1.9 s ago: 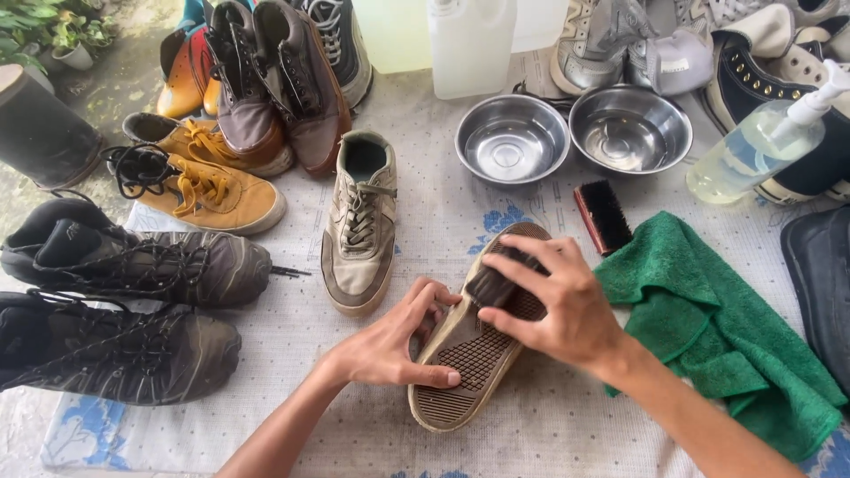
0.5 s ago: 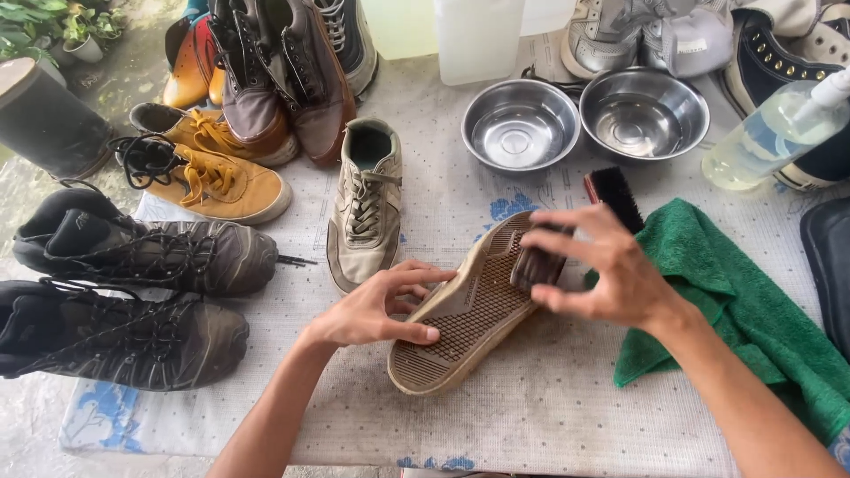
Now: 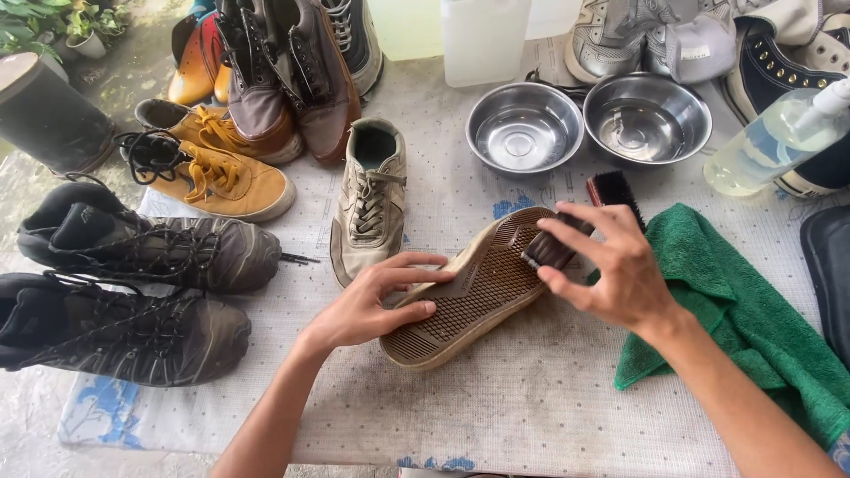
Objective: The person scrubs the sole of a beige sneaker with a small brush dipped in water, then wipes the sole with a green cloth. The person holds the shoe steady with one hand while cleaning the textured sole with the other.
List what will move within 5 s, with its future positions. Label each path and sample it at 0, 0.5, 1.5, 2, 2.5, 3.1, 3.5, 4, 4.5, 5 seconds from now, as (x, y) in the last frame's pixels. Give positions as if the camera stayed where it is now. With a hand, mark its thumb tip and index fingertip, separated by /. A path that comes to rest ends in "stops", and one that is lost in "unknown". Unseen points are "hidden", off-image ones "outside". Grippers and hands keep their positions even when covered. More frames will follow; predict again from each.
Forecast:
small dark scrubbing brush: (555, 244) (555, 239) (527, 286) (557, 261) (556, 261) (573, 230) (576, 260) (584, 249) (526, 241) (555, 215)
left hand: (434, 312)/(451, 275) (437, 362)/(462, 297) (429, 371)/(461, 307) (432, 372)/(460, 307) (433, 374)/(461, 308) (430, 374)/(461, 308) (426, 362)/(462, 307) (428, 365)/(461, 312) (429, 367)/(462, 311) (439, 378)/(467, 316)
right hand: (541, 277)/(539, 232) (537, 270)/(540, 225) (508, 329)/(508, 275) (540, 297)/(538, 245) (545, 298)/(532, 250) (573, 267)/(557, 222) (592, 302)/(560, 256) (596, 287)/(568, 238) (500, 269)/(522, 219) (529, 226)/(552, 191)

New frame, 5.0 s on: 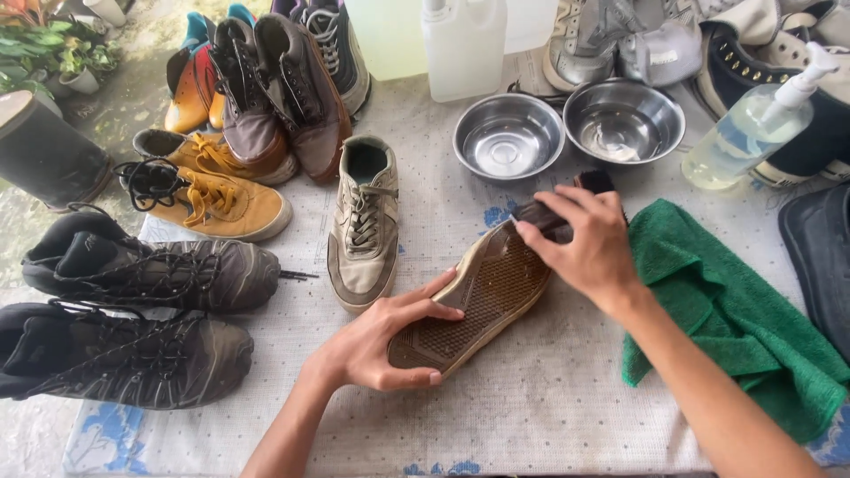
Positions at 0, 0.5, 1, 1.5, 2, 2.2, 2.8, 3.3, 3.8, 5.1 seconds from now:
small dark scrubbing brush: (542, 218) (536, 221) (496, 243) (511, 221) (522, 242) (502, 254) (490, 273) (510, 222) (492, 272) (513, 274)
left hand: (439, 380)/(463, 319) (451, 358)/(442, 309) (459, 367)/(446, 312) stops
right hand: (518, 229)/(538, 195) (518, 237)/(531, 200) (478, 273)/(481, 227) (486, 252)/(500, 208) (509, 261)/(505, 220) (499, 286)/(481, 240) (486, 314)/(468, 267) (493, 250)/(498, 205) (482, 319)/(466, 270) (503, 320)/(484, 272)

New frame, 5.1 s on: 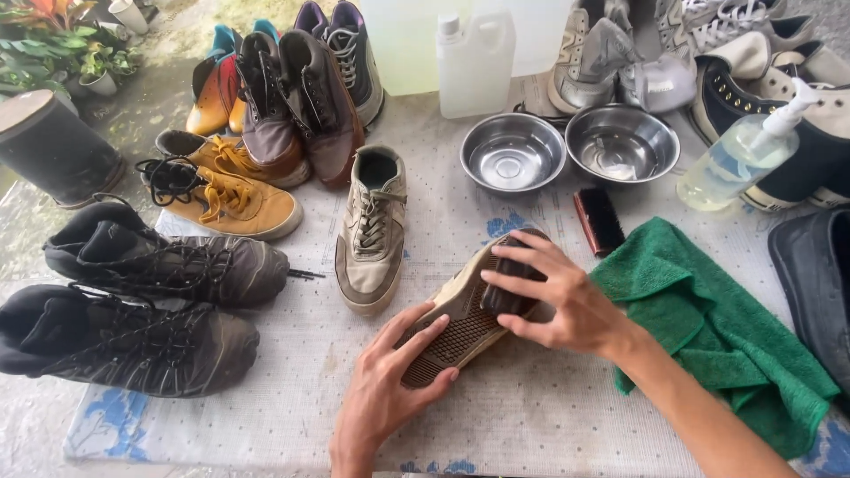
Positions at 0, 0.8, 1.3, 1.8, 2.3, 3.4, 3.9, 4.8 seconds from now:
small dark scrubbing brush: (511, 279) (543, 246) (526, 297) (561, 259) (542, 292) (559, 261) (546, 249) (553, 248)
right hand: (501, 323)/(484, 276) (529, 275)/(525, 235) (521, 345)/(504, 299) (549, 290)/(544, 247) (539, 337)/(523, 289) (563, 301)/(543, 255) (536, 280)/(528, 239) (540, 280)/(532, 242)

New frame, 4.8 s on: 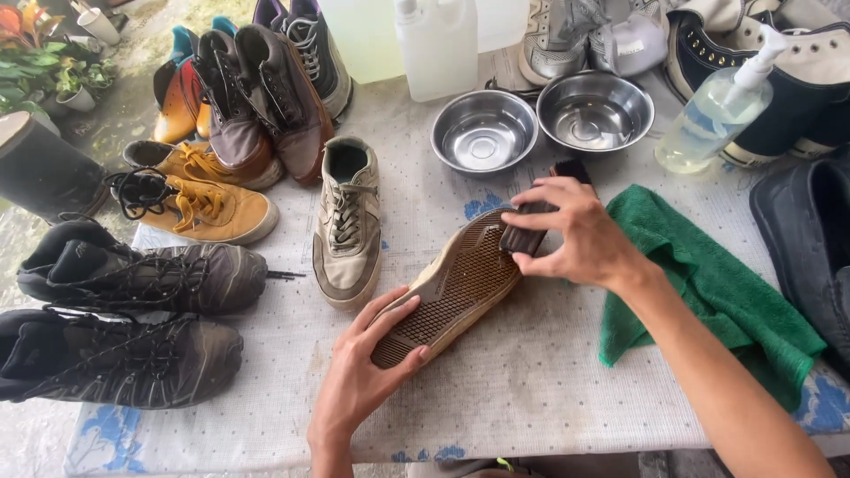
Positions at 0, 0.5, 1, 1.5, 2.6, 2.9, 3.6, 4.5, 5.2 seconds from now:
small dark scrubbing brush: (527, 227) (523, 235) (519, 249) (523, 238) (521, 230) (513, 235) (501, 236) (483, 255) (483, 241)
right hand: (517, 260)/(506, 222) (512, 267)/(500, 225) (517, 288)/(495, 252) (510, 271)/(501, 228) (508, 262)/(501, 220) (498, 268)/(498, 224) (485, 264)/(492, 223) (471, 286)/(475, 236) (470, 270)/(476, 223)

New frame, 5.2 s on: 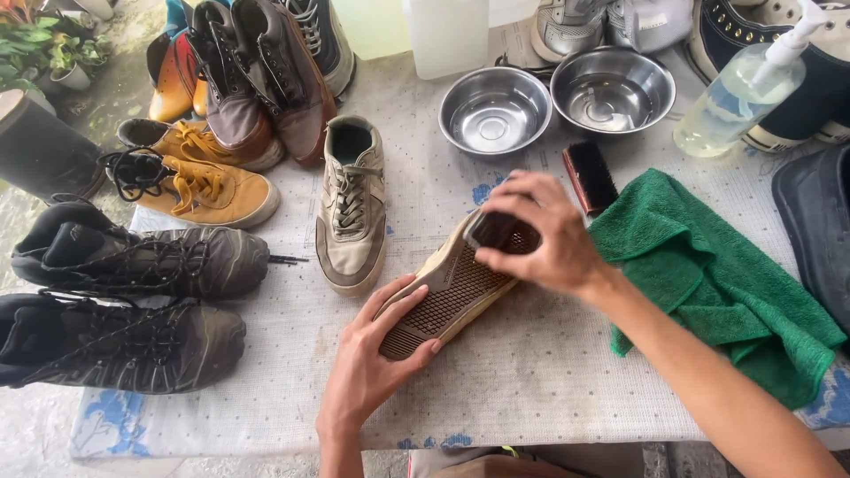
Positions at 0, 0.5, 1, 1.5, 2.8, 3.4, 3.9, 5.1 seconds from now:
small dark scrubbing brush: (494, 227) (517, 209) (494, 253) (494, 228) (493, 217) (489, 217) (482, 241) (486, 243)
right hand: (480, 257)/(488, 208) (497, 236)/(510, 189) (481, 288)/(473, 233) (477, 260)/(476, 213) (467, 250)/(479, 199) (467, 245)/(469, 200) (467, 276)/(458, 230) (468, 281)/(460, 231)

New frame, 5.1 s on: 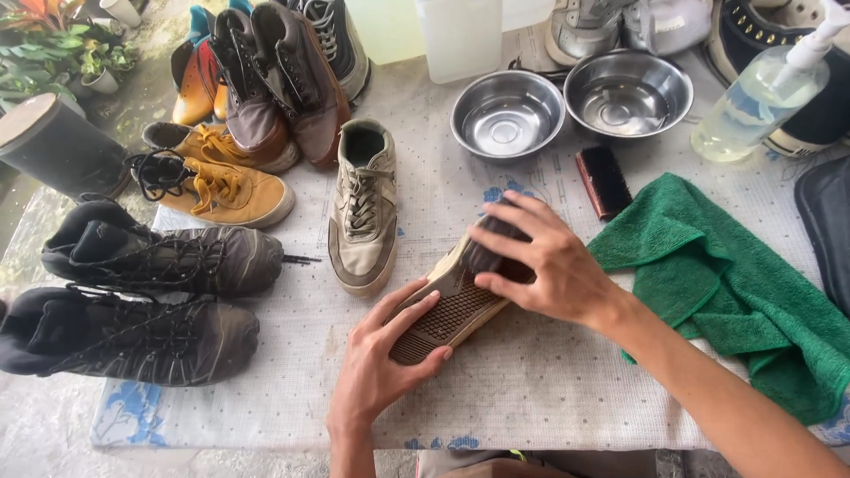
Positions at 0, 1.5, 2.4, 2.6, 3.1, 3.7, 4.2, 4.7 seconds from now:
small dark scrubbing brush: (494, 246) (518, 254) (541, 238) (532, 262) (556, 232) (525, 260) (509, 262) (521, 253)
right hand: (476, 283)/(469, 233) (500, 294)/(492, 241) (526, 269)/(525, 222) (520, 304)/(509, 257) (536, 259)/(539, 218) (509, 300)/(503, 248) (487, 297)/(487, 246) (495, 281)/(506, 231)

